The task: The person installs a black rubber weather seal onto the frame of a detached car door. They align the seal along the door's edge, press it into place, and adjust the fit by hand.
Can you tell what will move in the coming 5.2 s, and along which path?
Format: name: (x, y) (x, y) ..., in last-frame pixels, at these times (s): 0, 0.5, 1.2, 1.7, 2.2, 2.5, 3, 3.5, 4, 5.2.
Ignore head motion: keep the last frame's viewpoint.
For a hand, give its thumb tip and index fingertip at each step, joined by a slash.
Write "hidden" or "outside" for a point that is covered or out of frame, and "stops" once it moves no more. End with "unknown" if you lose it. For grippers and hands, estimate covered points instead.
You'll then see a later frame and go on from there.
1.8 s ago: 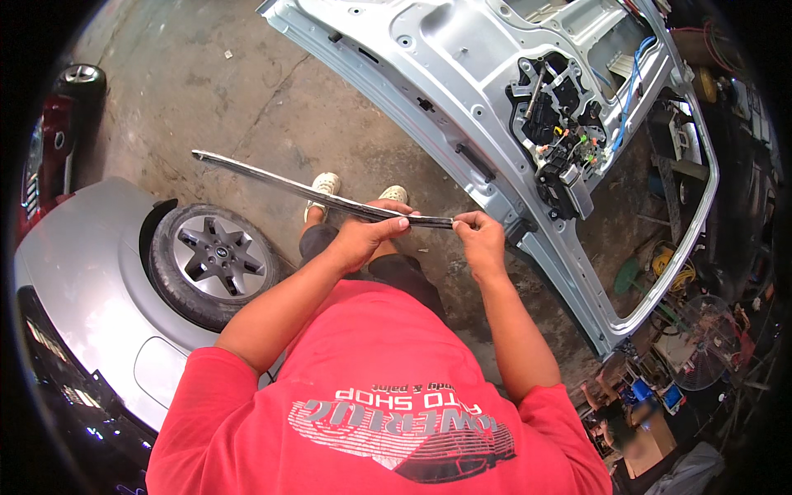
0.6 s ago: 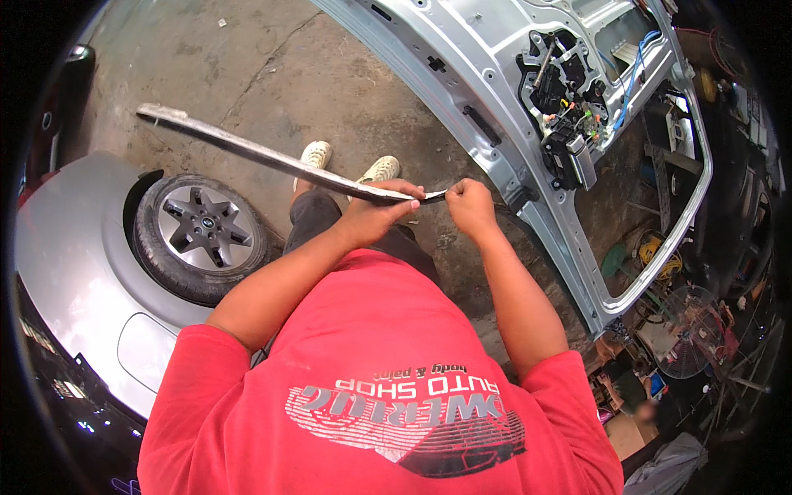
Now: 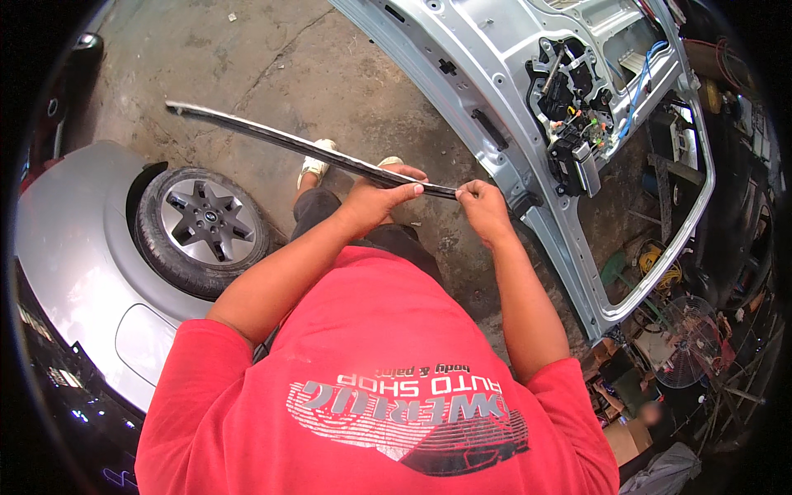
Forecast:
black rubber weather seal: (359, 167) (352, 154) (290, 168) (284, 200) (294, 240) (317, 269) (289, 215) (314, 232) (304, 177) (329, 183)
left hand: (417, 190)/(422, 180) (318, 141)/(346, 137) (336, 174)/(358, 157) (369, 203)/(380, 174) (390, 233)/(402, 188) (400, 233)/(411, 201) (375, 217)/(387, 180) (380, 227)/(397, 192) (376, 202)/(393, 169) (392, 205)/(409, 178)
right hand: (461, 193)/(461, 194) (481, 193)/(474, 190) (385, 177)/(381, 173) (394, 198)/(393, 195) (409, 210)/(409, 212) (413, 205)/(416, 207) (400, 201)/(400, 207) (401, 198)/(406, 200) (391, 193)/(391, 198) (411, 192)/(413, 196)

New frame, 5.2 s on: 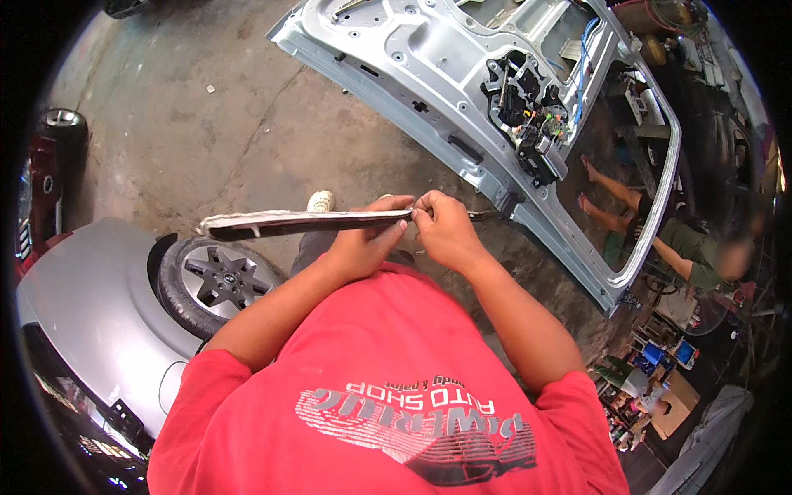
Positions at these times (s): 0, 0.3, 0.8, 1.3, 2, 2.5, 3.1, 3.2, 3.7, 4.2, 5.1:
black rubber weather seal: (349, 219) (340, 215) (343, 221) (346, 232) (338, 231) (332, 204) (344, 199) (347, 200) (368, 195) (366, 183) (359, 167)
left hand: (403, 225)/(411, 202) (389, 222)/(397, 198) (395, 225)/(400, 205) (406, 232)/(412, 209) (403, 230)/(409, 206) (385, 218)/(399, 207) (382, 207)/(395, 196) (379, 209)/(391, 195) (360, 191)/(371, 186) (355, 188)/(334, 189) (355, 170)/(343, 173)
right hand: (415, 213)/(417, 217) (408, 216)/(411, 218) (412, 212)/(417, 213) (420, 213)/(423, 217) (419, 216)/(422, 219) (410, 212)/(413, 210) (405, 211)/(410, 214) (401, 213)/(407, 212) (388, 210)/(388, 198) (374, 196)/(382, 191) (364, 180)/(377, 170)

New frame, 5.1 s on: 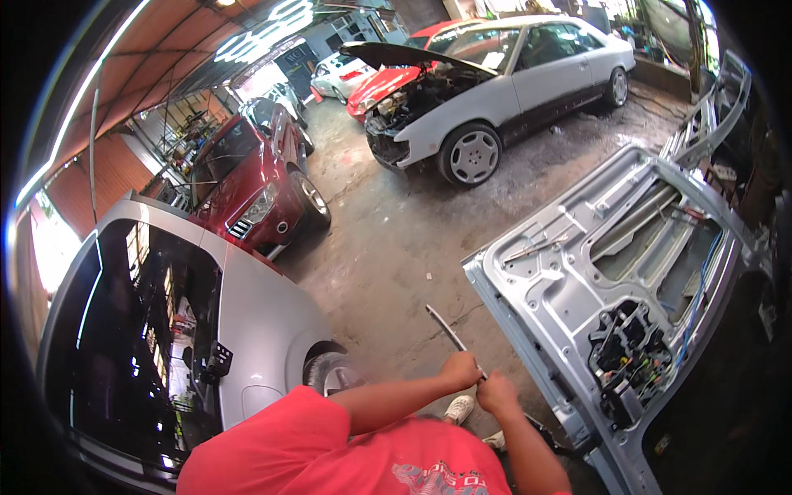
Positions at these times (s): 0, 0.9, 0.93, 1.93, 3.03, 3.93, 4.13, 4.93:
black rubber weather seal: (481, 372) (511, 407) (511, 408) (474, 382) (522, 400) (545, 404) (551, 407) (545, 407)
left hand: (478, 373)/(471, 373) (485, 376)/(471, 368) (485, 377)/(471, 369) (461, 380)/(463, 377) (466, 368)/(480, 356) (478, 343)/(491, 336) (476, 342)/(489, 334) (472, 364)/(486, 353)
right hand: (479, 382)/(493, 381) (480, 388)/(485, 385) (480, 388)/(484, 385) (471, 387)/(477, 388) (486, 382)/(494, 371) (563, 443)/(569, 441) (570, 440)/(572, 441) (573, 445)/(576, 442)

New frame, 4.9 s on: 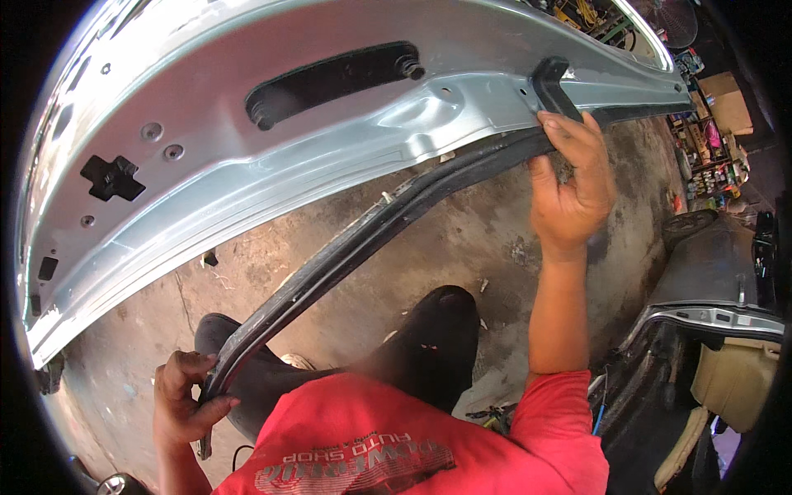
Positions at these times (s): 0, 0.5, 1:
black rubber weather seal: (390, 215) (378, 232) (366, 210)
left hand: (236, 403)/(206, 365) (210, 410)/(183, 367) (209, 380)/(188, 340)
right hand: (533, 148)/(546, 128) (538, 148)/(546, 120) (526, 148)/(525, 109)

